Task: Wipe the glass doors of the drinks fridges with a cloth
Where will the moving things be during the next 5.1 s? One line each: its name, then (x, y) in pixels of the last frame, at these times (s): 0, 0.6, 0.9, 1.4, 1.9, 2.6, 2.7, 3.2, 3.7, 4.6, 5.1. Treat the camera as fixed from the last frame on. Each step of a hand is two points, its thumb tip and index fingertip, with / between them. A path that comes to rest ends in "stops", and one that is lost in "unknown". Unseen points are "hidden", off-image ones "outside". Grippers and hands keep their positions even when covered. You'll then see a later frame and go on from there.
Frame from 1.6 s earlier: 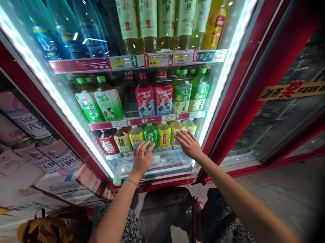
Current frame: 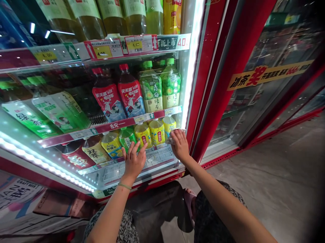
white cleaning cloth: (177, 134) (182, 141) (183, 142) (185, 142) (176, 145) (181, 150) (183, 153) (182, 150) (181, 142) (180, 143) (168, 145)
left hand: (142, 153)/(146, 144) (142, 154)/(147, 146) (143, 153)/(147, 146) (143, 154)/(146, 146) (145, 155)/(148, 147) (151, 164)/(160, 157) (152, 164)/(160, 157) (152, 165)/(160, 157) (151, 166)/(160, 158) (144, 162)/(150, 154) (142, 161)/(148, 153)
right hand: (171, 143)/(168, 135) (177, 145)/(184, 136) (175, 146)/(185, 138) (178, 144)/(189, 137) (171, 149)/(180, 140) (183, 152)/(182, 146) (183, 155)/(182, 150) (183, 152)/(184, 147) (180, 146)/(183, 137) (175, 145)/(185, 137) (164, 148)/(165, 138)

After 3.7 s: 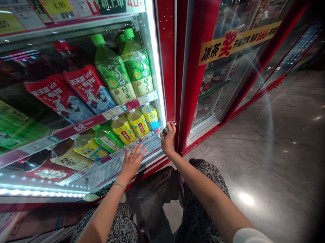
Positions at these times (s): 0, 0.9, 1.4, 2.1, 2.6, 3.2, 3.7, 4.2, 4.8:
white cleaning cloth: (166, 130) (164, 131) (153, 135) (142, 138) (125, 150) (146, 110) (157, 77) outside hidden
left hand: (140, 158)/(146, 149) (130, 157)/(134, 148) (128, 157)/(131, 147) (117, 160)/(118, 150) (103, 165)/(103, 157) (116, 116)/(117, 103) (116, 60)/(113, 30) unknown
right hand: (165, 133)/(167, 124) (160, 133)/(168, 124) (149, 139)/(148, 128) (137, 148)/(131, 142) (131, 156)/(118, 157) (149, 118)/(136, 115) (157, 86)/(145, 85) outside unknown

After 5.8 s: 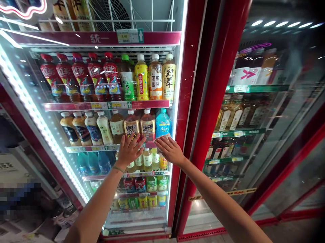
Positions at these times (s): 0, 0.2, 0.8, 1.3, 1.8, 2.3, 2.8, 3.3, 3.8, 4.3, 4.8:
white cleaning cloth: (162, 140) (164, 138) (176, 124) (208, 136) (282, 150) outside outside outside outside outside outside
red-framed glass fridge door with yellow banner: (246, 132) (246, 132) (246, 132) (246, 132) (246, 132) (246, 132) (246, 132) (244, 126) (302, 135) outside hidden
left hand: (142, 147)/(145, 139) (143, 147)/(146, 139) (144, 147)/(147, 139) (171, 146)/(175, 138) (228, 157)/(237, 151) (274, 162)/(288, 158) (310, 146)/(303, 137) (302, 144)/(300, 148) outside outside unknown
right hand: (161, 151)/(154, 144) (163, 145)/(157, 137) (169, 132)/(170, 121) (209, 148)/(208, 141) (282, 154)/(288, 142) outside outside outside outside outside outside

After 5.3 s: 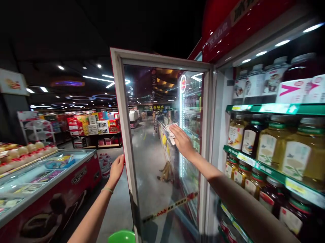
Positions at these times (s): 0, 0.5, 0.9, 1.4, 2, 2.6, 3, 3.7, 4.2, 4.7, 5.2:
white cleaning cloth: (171, 133) (163, 94) (147, 89) (135, 85) (138, 88) (139, 100) (141, 102) (149, 102) (158, 106) (186, 92) (185, 95)
red-framed glass fridge door with yellow banner: (165, 162) (168, 144) (169, 139) (171, 136) (172, 136) (172, 139) (174, 141) (171, 144) (164, 146) (161, 140) (157, 137)
left hand: (122, 154)/(126, 159) (144, 113)/(144, 102) (140, 115)/(142, 104) (131, 119)/(138, 110) (127, 120)/(129, 109) (127, 120)/(126, 109) (128, 119)/(125, 109) (127, 119)/(124, 108) (139, 118)/(144, 107) (152, 114)/(155, 103) (153, 116)/(160, 106)
right hand: (177, 137)/(168, 128) (163, 98)/(156, 88) (149, 92)/(139, 82) (136, 88)/(126, 78) (136, 93)/(126, 83) (139, 104)/(129, 97) (140, 109)/(129, 101) (146, 109)/(139, 100) (158, 109)/(155, 101) (181, 97)/(182, 89) (187, 94)/(186, 86)

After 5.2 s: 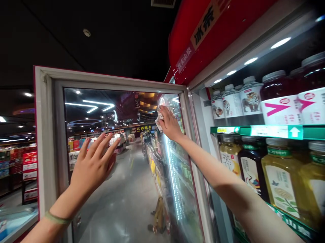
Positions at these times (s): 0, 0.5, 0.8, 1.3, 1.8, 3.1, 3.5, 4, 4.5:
white cleaning cloth: (161, 118) (173, 103) (170, 101) (166, 101) (137, 103) (175, 116) (170, 129) (181, 135) (181, 143)
red-framed glass fridge door with yellow banner: (135, 175) (135, 167) (133, 165) (132, 165) (131, 166) (132, 164) (132, 167) (131, 169) (135, 171)
left hand: (115, 154)/(121, 139) (124, 146)/(131, 133) (124, 146)/(131, 133) (122, 146)/(129, 133) (121, 147)/(126, 134) (130, 159)/(136, 146) (126, 160)/(136, 148) (125, 159)/(133, 148) (124, 157)/(133, 147)
right hand: (162, 118)/(160, 109) (172, 104)/(172, 96) (171, 101)/(171, 93) (163, 100)/(164, 91) (136, 102)/(134, 91) (174, 114)/(176, 105) (171, 128)/(171, 116) (177, 136)/(181, 125) (176, 149)/(177, 137)

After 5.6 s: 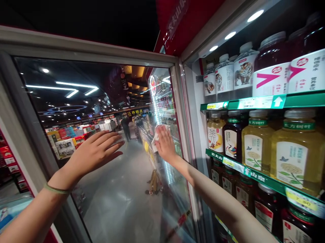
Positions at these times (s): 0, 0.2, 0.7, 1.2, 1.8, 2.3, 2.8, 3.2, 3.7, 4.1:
white cleaning cloth: (159, 138) (166, 122) (149, 129) (160, 117) (138, 134) (130, 123) (89, 150) (74, 145) (63, 161) (72, 175)
red-framed glass fridge door with yellow banner: (124, 165) (124, 161) (125, 160) (125, 161) (126, 170) (124, 180) (123, 186) (124, 188) (128, 184) (128, 181)
left hand: (119, 150)/(124, 144) (119, 150)/(123, 144) (120, 149)/(121, 144) (118, 148)/(119, 144) (112, 154)/(116, 145) (97, 183)/(108, 167) (89, 208)/(97, 201) (89, 211)/(94, 206) (89, 213)/(93, 209) (88, 217)/(91, 215)
right hand: (157, 137)/(157, 124) (159, 129)/(162, 116) (148, 132)/(142, 120) (156, 124)/(157, 110) (137, 138)/(128, 126) (127, 133)/(119, 118) (101, 155)/(73, 151) (81, 158)/(47, 155) (78, 165)/(43, 159) (82, 179)/(48, 180)

